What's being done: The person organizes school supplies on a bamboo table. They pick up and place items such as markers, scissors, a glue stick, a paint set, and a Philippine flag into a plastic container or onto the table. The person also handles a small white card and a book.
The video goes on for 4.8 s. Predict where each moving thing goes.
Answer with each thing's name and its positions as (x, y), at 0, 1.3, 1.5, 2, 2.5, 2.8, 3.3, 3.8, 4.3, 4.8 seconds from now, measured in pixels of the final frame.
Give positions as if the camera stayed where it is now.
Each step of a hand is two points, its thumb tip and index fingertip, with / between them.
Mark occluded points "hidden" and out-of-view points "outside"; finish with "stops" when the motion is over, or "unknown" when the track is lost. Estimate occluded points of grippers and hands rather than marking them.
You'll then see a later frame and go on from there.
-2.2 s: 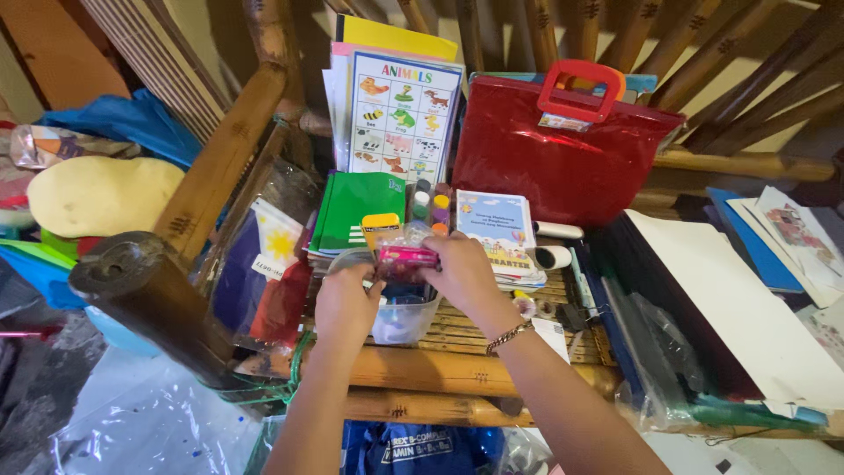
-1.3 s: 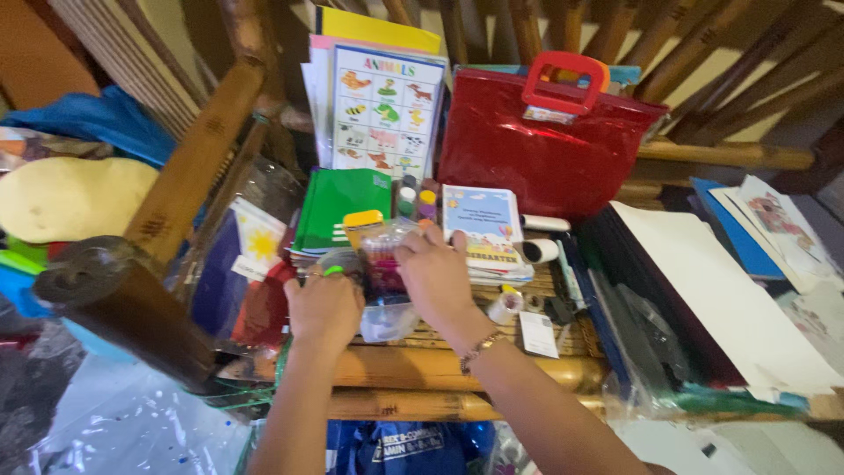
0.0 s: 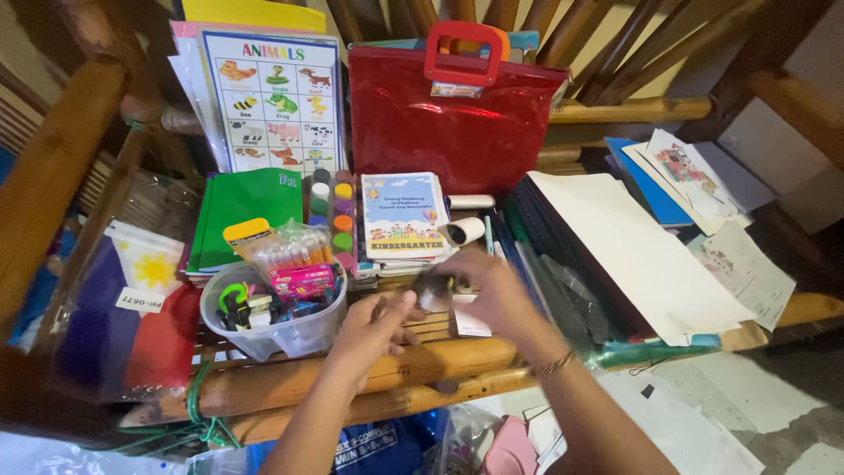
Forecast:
small white card: (470, 317) (428, 292) (415, 288) (421, 275) (429, 268) (414, 259) (425, 277) (468, 306) (454, 321) (454, 321)
light blue pen: (489, 237) (489, 237) (489, 237) (489, 237) (489, 237) (489, 237) (489, 237) (489, 237) (489, 237) (515, 197)
white marker with black cap: (502, 257) (502, 257) (502, 257) (502, 257) (502, 257) (502, 257) (502, 257) (502, 257) (502, 257) (506, 197)
black binder clip: (433, 289) hidden hidden (424, 320) stops
left hand: (404, 301)/(410, 309) (424, 298)/(419, 301) (407, 288)/(396, 298) (419, 288)/(416, 281) (433, 296)/(432, 294) (409, 288)/(411, 288) (411, 304)/(406, 301) (402, 317)/(389, 325) (406, 323)/(393, 327) (410, 317)/(399, 318)
right hand: (444, 304)/(440, 274) (438, 286)/(436, 292) (418, 305)/(414, 300) (429, 281)/(420, 277) (440, 264)/(424, 269) (423, 282)/(416, 283) (425, 295)/(418, 285) (467, 316)/(467, 309) (476, 276)/(482, 263) (516, 225)/(516, 218)

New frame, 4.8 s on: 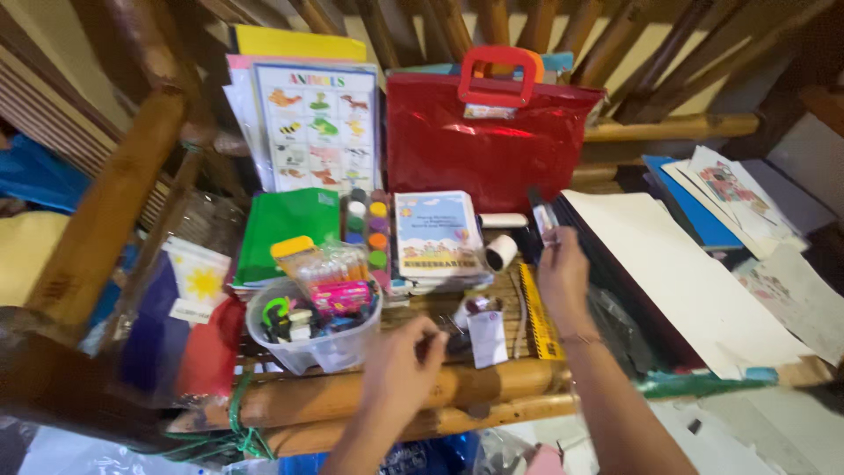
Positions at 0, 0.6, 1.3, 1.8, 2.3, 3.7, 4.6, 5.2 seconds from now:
light blue pen: (551, 219) (373, 308) (287, 251) (346, 267) (367, 282) hidden hidden hidden
white marker with black cap: (542, 219) (383, 338) (467, 256) (469, 256) (412, 276) hidden (342, 306) hidden
left hand: (445, 335)/(434, 335) (328, 289)/(360, 281) (265, 277)/(287, 270) (344, 297)/(336, 283) (359, 302)/(354, 297) (341, 324)/(337, 320) (358, 350)/(335, 322) (357, 344)/(333, 316)
right hand: (551, 246)/(551, 239) (438, 350)/(439, 352) (491, 271)/(468, 254) (464, 279)/(451, 273) (434, 304)/(424, 284) (343, 291)/(342, 287) (359, 289)/(354, 291) (361, 295)/(367, 295)

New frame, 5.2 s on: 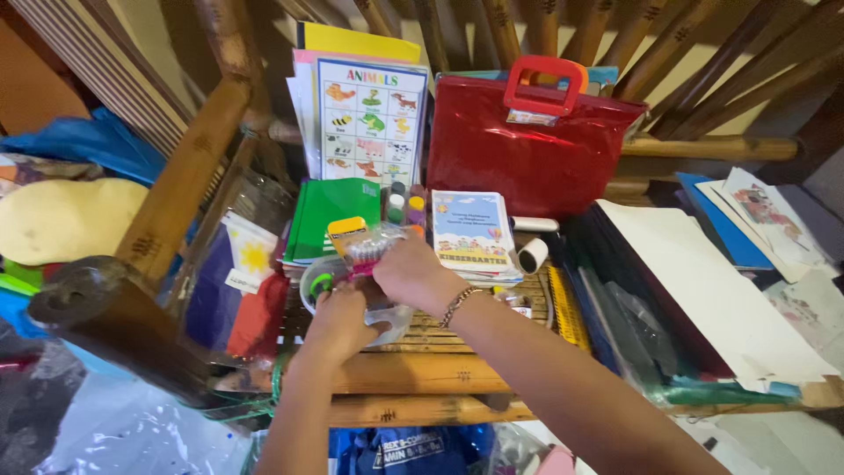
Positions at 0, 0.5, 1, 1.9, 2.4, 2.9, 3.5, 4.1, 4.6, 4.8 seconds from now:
long flat yellow pack: (567, 309) (567, 309) (567, 309) (551, 287) (565, 238) (381, 206) (348, 219) hidden hidden hidden
left hand: (385, 329)/(364, 301) (386, 324)/(378, 303) (396, 310)/(380, 302) (464, 297)/(462, 268) (369, 256)/(326, 224) (367, 296)/(324, 246) (367, 291)/(321, 239) (379, 273)/(323, 223) (471, 325)/(472, 294) (443, 311)/(434, 307)
right hand: (394, 281)/(399, 282) (397, 282)/(397, 281) (406, 286)/(414, 272) (544, 319)/(546, 321) (581, 266)/(578, 261) (427, 188)/(411, 173) (353, 218)/(341, 200) (447, 217)/(455, 213) (482, 311)/(505, 273) (487, 297)/(499, 290)

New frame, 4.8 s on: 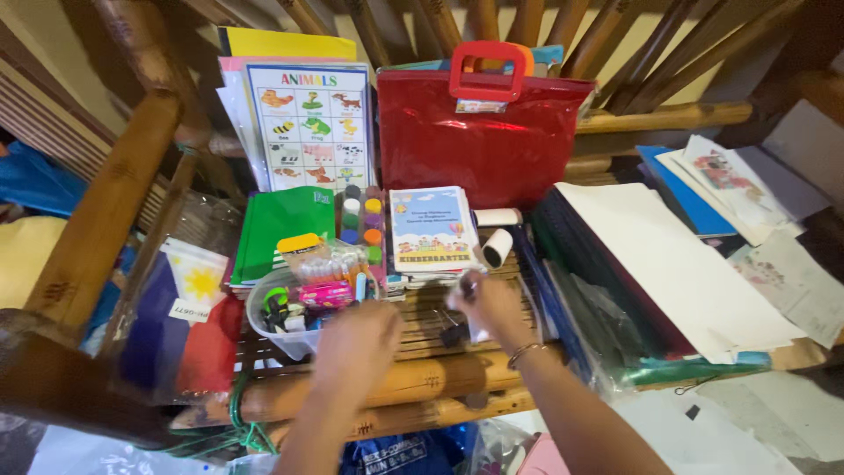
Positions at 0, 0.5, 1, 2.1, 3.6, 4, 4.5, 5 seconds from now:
stack of clear tape rolls: (466, 290) (443, 244) (351, 280) (335, 302) stops
black binder clip: (454, 334) (454, 334) (454, 334) (454, 334) (454, 334) (454, 334) (441, 323) (408, 264)
left hand: (399, 321)/(390, 318) (289, 325)/(283, 314) (332, 339)/(327, 326) (341, 325)/(332, 294) (370, 328)/(338, 271) (303, 290)/(244, 257) (270, 294)/(236, 274) (249, 302)/(230, 285)
right hand: (453, 298)/(466, 289) (451, 260)/(467, 234) (366, 292)/(372, 264) (477, 308)/(493, 299) (473, 324)/(479, 299) (429, 352)/(441, 298) (440, 339)/(440, 323) (398, 287)/(393, 263)

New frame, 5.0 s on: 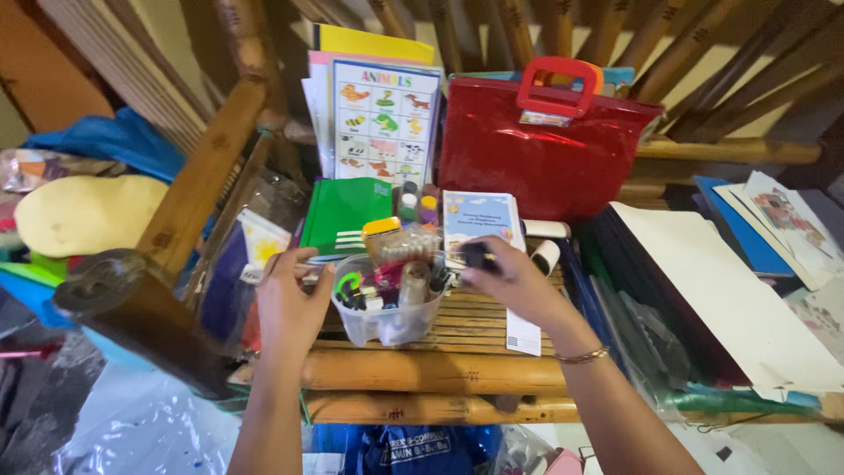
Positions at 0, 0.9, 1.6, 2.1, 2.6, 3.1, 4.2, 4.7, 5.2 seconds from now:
black binder clip: (477, 256) (358, 262) (342, 290) hidden hidden hidden hidden hidden hidden
translucent glue stick: (575, 325) (575, 325) (575, 325) (575, 325) (575, 325) (575, 325) (591, 242) (483, 225) (485, 226)
left hand: (329, 272)/(314, 254) (356, 330)/(324, 257) (357, 319)/(319, 255) (357, 322)/(341, 266) (415, 294)/(417, 238) (478, 295)/(491, 241) (469, 303)/(470, 282) (392, 278)/(385, 251) (409, 305)/(416, 268)
right hand: (466, 276)/(462, 254) (358, 274)/(370, 254) (368, 290)/(358, 286) (376, 306)/(349, 279) (465, 309)/(459, 256) (588, 273)/(608, 223) (574, 281)/(570, 276) (457, 280)/(455, 274) (456, 257)/(459, 250)

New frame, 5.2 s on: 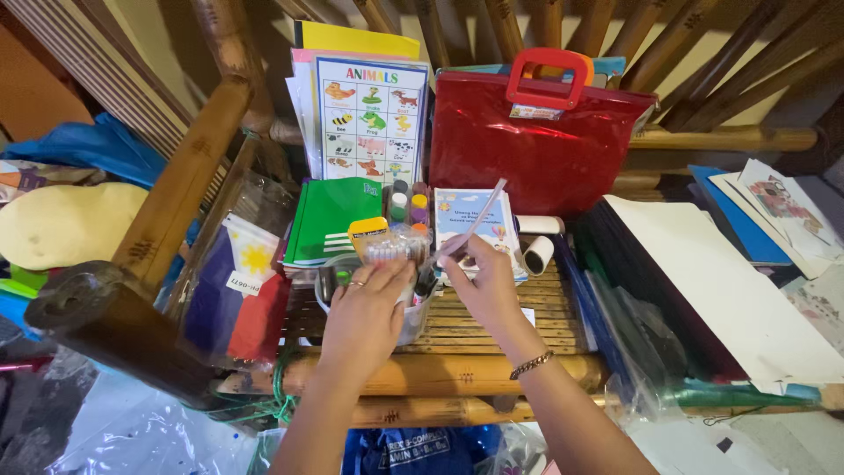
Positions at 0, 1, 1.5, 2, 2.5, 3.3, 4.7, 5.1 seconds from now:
clear plastic container: (376, 306) (376, 306) (376, 306) (376, 306) (376, 306) (376, 306) (365, 307) (323, 291)
translucent glue stick: (472, 227) (379, 260) hidden hidden hidden hidden hidden hidden
small yellow oval item: (509, 293) (509, 293) (509, 293) (509, 293) (509, 293) (501, 295) (440, 296) (374, 300)
clear packet with yellow tag: (386, 243) (386, 243) (380, 243) (385, 239) (402, 236) stops
left hand: (398, 308)/(404, 271) (398, 314)/(396, 282) (399, 315)/(398, 284) (401, 318)/(397, 276) (406, 309)/(410, 268) (453, 327)/(459, 304) (308, 285)/(301, 285) (272, 278)/(262, 275)
right hand: (445, 259)/(447, 252) (403, 266)/(417, 252) (411, 260)/(413, 253) (425, 269)/(428, 265) (520, 289)/(531, 272) (497, 312)/(504, 297) (445, 298)/(446, 283) (376, 302)/(376, 279)

